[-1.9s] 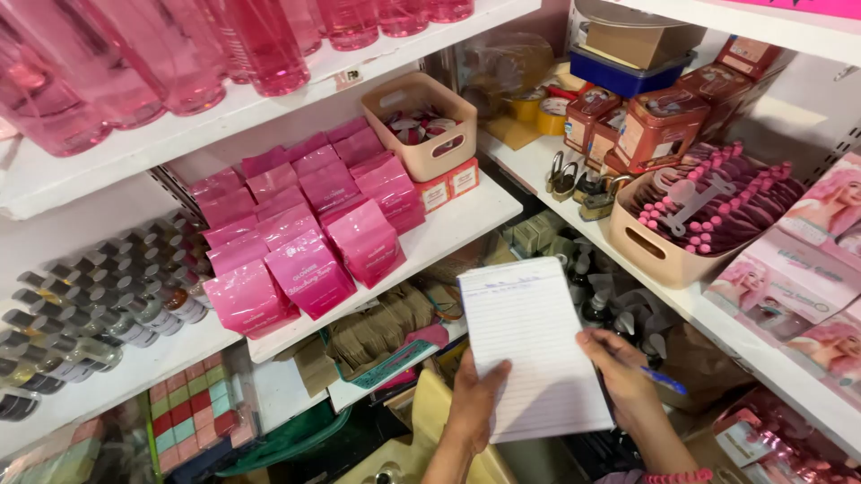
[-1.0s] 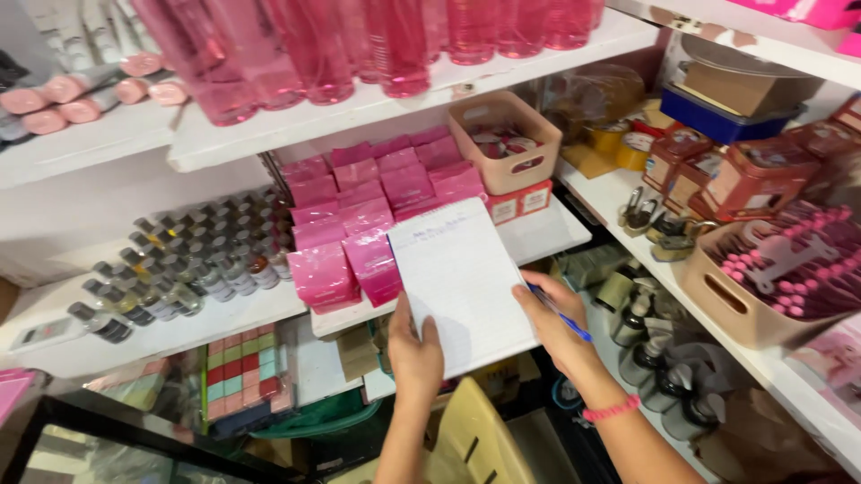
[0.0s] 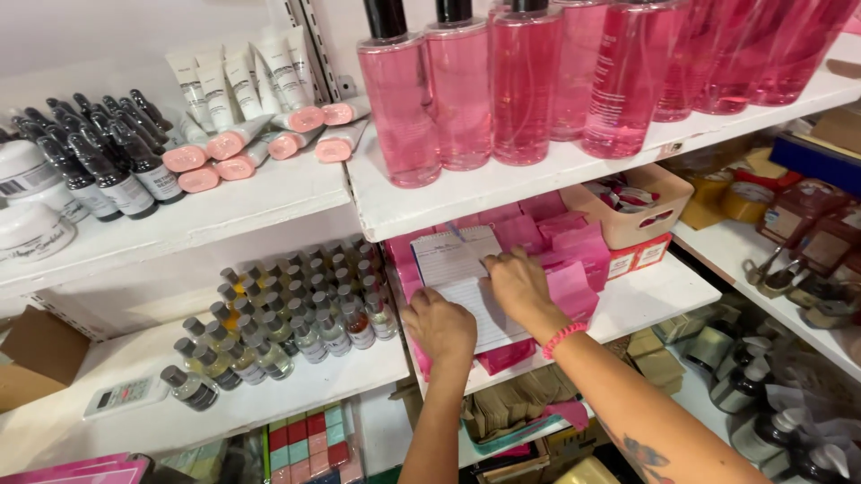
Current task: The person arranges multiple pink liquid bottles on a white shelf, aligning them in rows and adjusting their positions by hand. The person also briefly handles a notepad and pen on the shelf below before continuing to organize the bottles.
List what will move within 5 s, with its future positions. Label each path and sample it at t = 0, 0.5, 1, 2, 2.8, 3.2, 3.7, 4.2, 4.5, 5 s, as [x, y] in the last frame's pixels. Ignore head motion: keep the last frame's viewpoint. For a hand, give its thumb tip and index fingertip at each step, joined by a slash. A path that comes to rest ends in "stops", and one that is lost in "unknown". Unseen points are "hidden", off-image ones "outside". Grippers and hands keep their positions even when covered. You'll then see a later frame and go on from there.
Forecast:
white lined notepad: [467, 286] [468, 296] [467, 290] [487, 318] stops
blue ballpoint pen: [467, 246] [447, 264] [451, 274] [465, 294] stops
pink liquid bottle with black cap: [401, 101] [401, 101] [401, 101] [401, 101] [389, 112] [373, 105] [365, 104] [384, 97] hidden hidden
pink liquid bottle with black cap: [459, 89] [459, 89] [459, 89] [459, 89] [459, 89] [459, 89] [459, 89] [466, 126] [423, 144] [409, 130]
left hand: [450, 309]/[427, 291] [447, 307]/[427, 278] [453, 308]/[432, 276] [602, 328]/[582, 272] [414, 164]/[355, 100] [411, 168]/[361, 103] [416, 171]/[371, 124] [420, 180]/[360, 119] [464, 173]/[381, 126] [446, 155]/[370, 115]
right hand: [490, 276]/[490, 265] [469, 287]/[480, 271] [470, 300]/[477, 269] [786, 394]/[837, 337] [436, 123]/[392, 6] [399, 57]/[371, 16] [423, 86]/outside [466, 121]/[423, 35] [422, 148]/[390, 70] [466, 29]/outside

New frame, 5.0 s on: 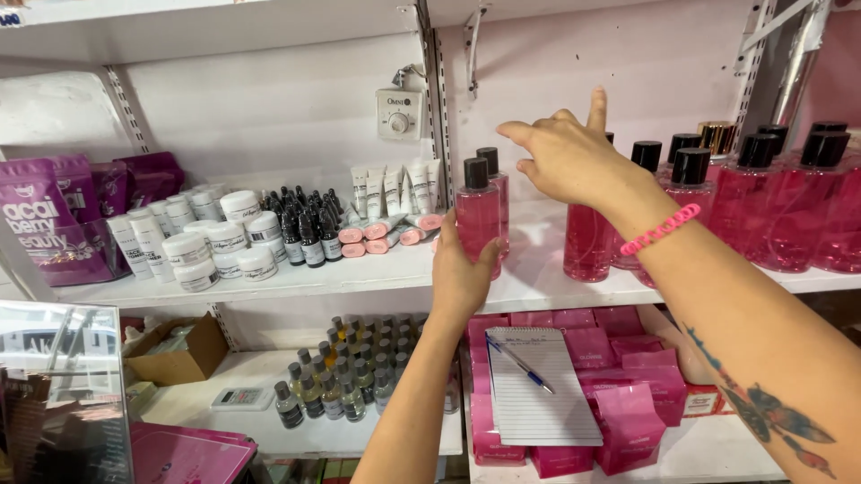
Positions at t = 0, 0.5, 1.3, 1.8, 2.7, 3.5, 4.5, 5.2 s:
pink liquid bottle with black cap: [498, 199] [488, 190] [480, 186] [482, 181] [460, 160] stops
pink liquid bottle with black cap: [478, 222] [472, 213] [445, 217] [440, 213] [463, 201] [476, 188] [500, 182] [500, 182]
white tube with pink cap: hidden hidden hidden hidden hidden hidden [453, 214] [459, 187]
left hand: [500, 242]/[453, 208] [499, 238]/[450, 211] [471, 231]/[432, 210] [464, 228]/[426, 211] [482, 228]/[449, 199] [485, 230]/[446, 192] [449, 241]/[443, 228] [450, 227]/[445, 211]
right hand: [524, 165]/[505, 132] [507, 217]/[511, 162] [490, 208]/[514, 194] [486, 199]/[504, 187] [457, 211]/[452, 214] [456, 181]/[477, 158] [473, 216]/[476, 211] [461, 189]/[466, 180]

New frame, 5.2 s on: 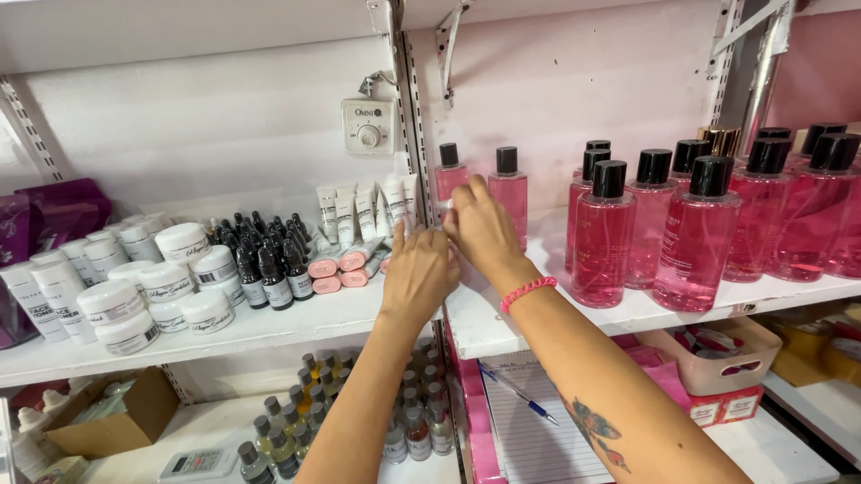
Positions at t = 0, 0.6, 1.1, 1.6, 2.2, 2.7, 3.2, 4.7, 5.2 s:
pink liquid bottle with black cap: [509, 199] [509, 199] [509, 199] [511, 188] [497, 191] [490, 197] [474, 191] stops
pink liquid bottle with black cap: [603, 238] [603, 238] [603, 238] [603, 238] [603, 238] [603, 238] [603, 238] [615, 234] [575, 224]
white tube with pink cap: [445, 207] [388, 193] hidden hidden [368, 237] stops
white tube with pink cap: [410, 242] [354, 241] hidden hidden [331, 244] stops
left hand: [444, 256]/[436, 238] [360, 238]/[345, 232] [356, 260]/[333, 220] [379, 249]/[364, 211] [493, 242]/[457, 202] [493, 245]/[467, 223] [485, 241]/[451, 220] [602, 283]/[539, 220] [584, 270]/[542, 238]
right hand: [453, 211]/[458, 201] [382, 227]/[374, 209] [356, 253]/[345, 227] [493, 191]/[530, 137] [499, 190]/[511, 156] [484, 202]/[497, 161] [482, 223]/[497, 191] [579, 166]/[622, 167] [560, 164]/[577, 133]

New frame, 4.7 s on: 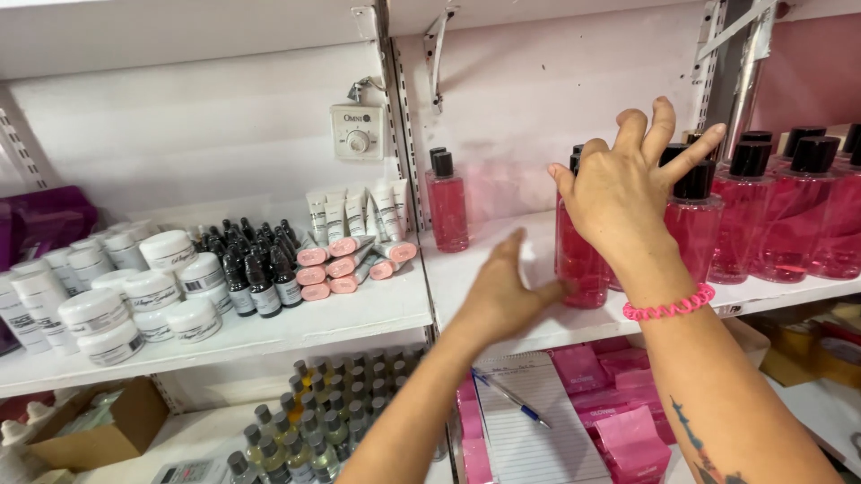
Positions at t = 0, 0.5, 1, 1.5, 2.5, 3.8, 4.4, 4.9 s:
pink liquid bottle with black cap: [581, 242] [539, 232] [460, 213] [451, 207] [454, 204] [467, 198] [458, 200] [460, 198]
pink liquid bottle with black cap: [566, 212] [566, 212] [566, 212] [566, 212] [565, 222] [505, 201] [478, 189] [477, 187]
left hand: [573, 290]/[514, 227] [556, 276]/[515, 245] [483, 249]/[434, 227] [466, 247]/[430, 222] [510, 244]/[485, 226] [488, 236]/[479, 208] [465, 238]/[452, 212] [467, 238]/[452, 212]
right hand: [550, 173]/[593, 174] [530, 172]/[547, 141] [497, 203]/[496, 189] [475, 226]/[469, 214] [564, 171]/[570, 160] [501, 218]/[518, 185] [485, 239]/[488, 225] [492, 237]/[484, 209]

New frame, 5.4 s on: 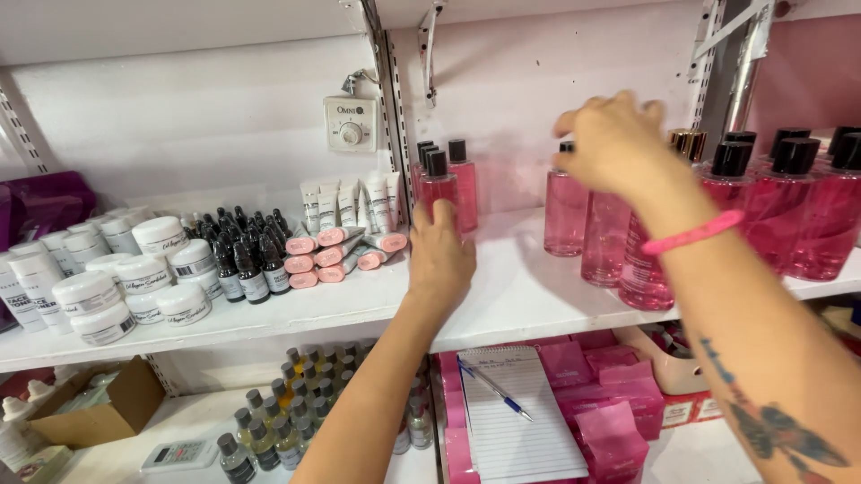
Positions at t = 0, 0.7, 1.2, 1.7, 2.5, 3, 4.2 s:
pink liquid bottle with black cap: [652, 255] [633, 247] [515, 235] [517, 215] [493, 204] [474, 195] [465, 187]
left hand: [468, 246]/[447, 211] [658, 305]/[585, 238] [526, 274]/[503, 239] [490, 258]/[473, 238] [474, 266]/[454, 238] [474, 265]/[450, 237] [479, 250]/[439, 203]
right hand: [553, 165]/[558, 136] [619, 183]/[647, 164] [494, 182]/[522, 169] [504, 172]/[531, 157] [489, 201]/[514, 203] [488, 227]/[490, 203] [515, 184]/[513, 147]

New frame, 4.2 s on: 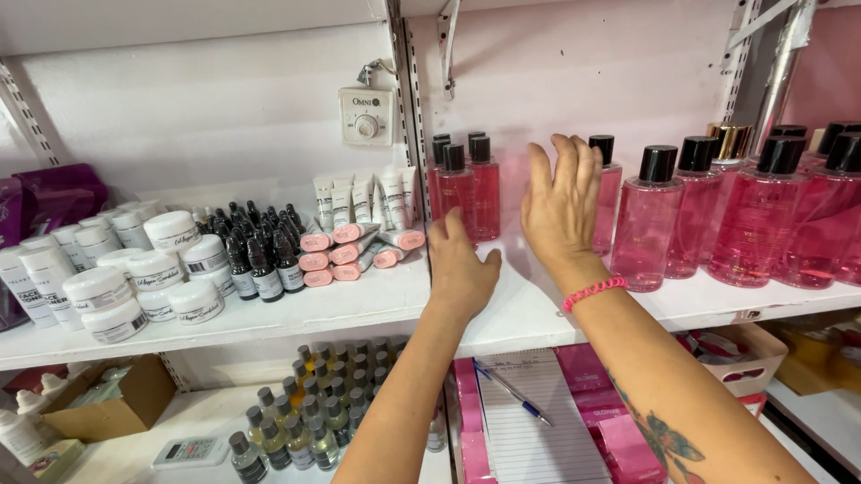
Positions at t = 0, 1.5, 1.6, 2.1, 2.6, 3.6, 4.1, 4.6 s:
pink liquid bottle with black cap: [647, 223] [501, 211] [494, 208] [492, 204] [491, 206] [493, 210] [493, 212] [523, 207]
left hand: [495, 254]/[454, 205] [502, 254]/[433, 210] [507, 253]/[428, 211] [514, 241]/[413, 202] [505, 243]/[425, 194] [501, 241]/[438, 197] [466, 231]/[428, 196] [461, 230]/[421, 199]
right hand: [533, 186]/[532, 148] [496, 162]/[485, 145] [487, 160]/[479, 141] [534, 122]/[488, 161] [520, 127]/[485, 163] [513, 139]/[469, 168] [469, 162]/[489, 127] [503, 198]/[525, 137]

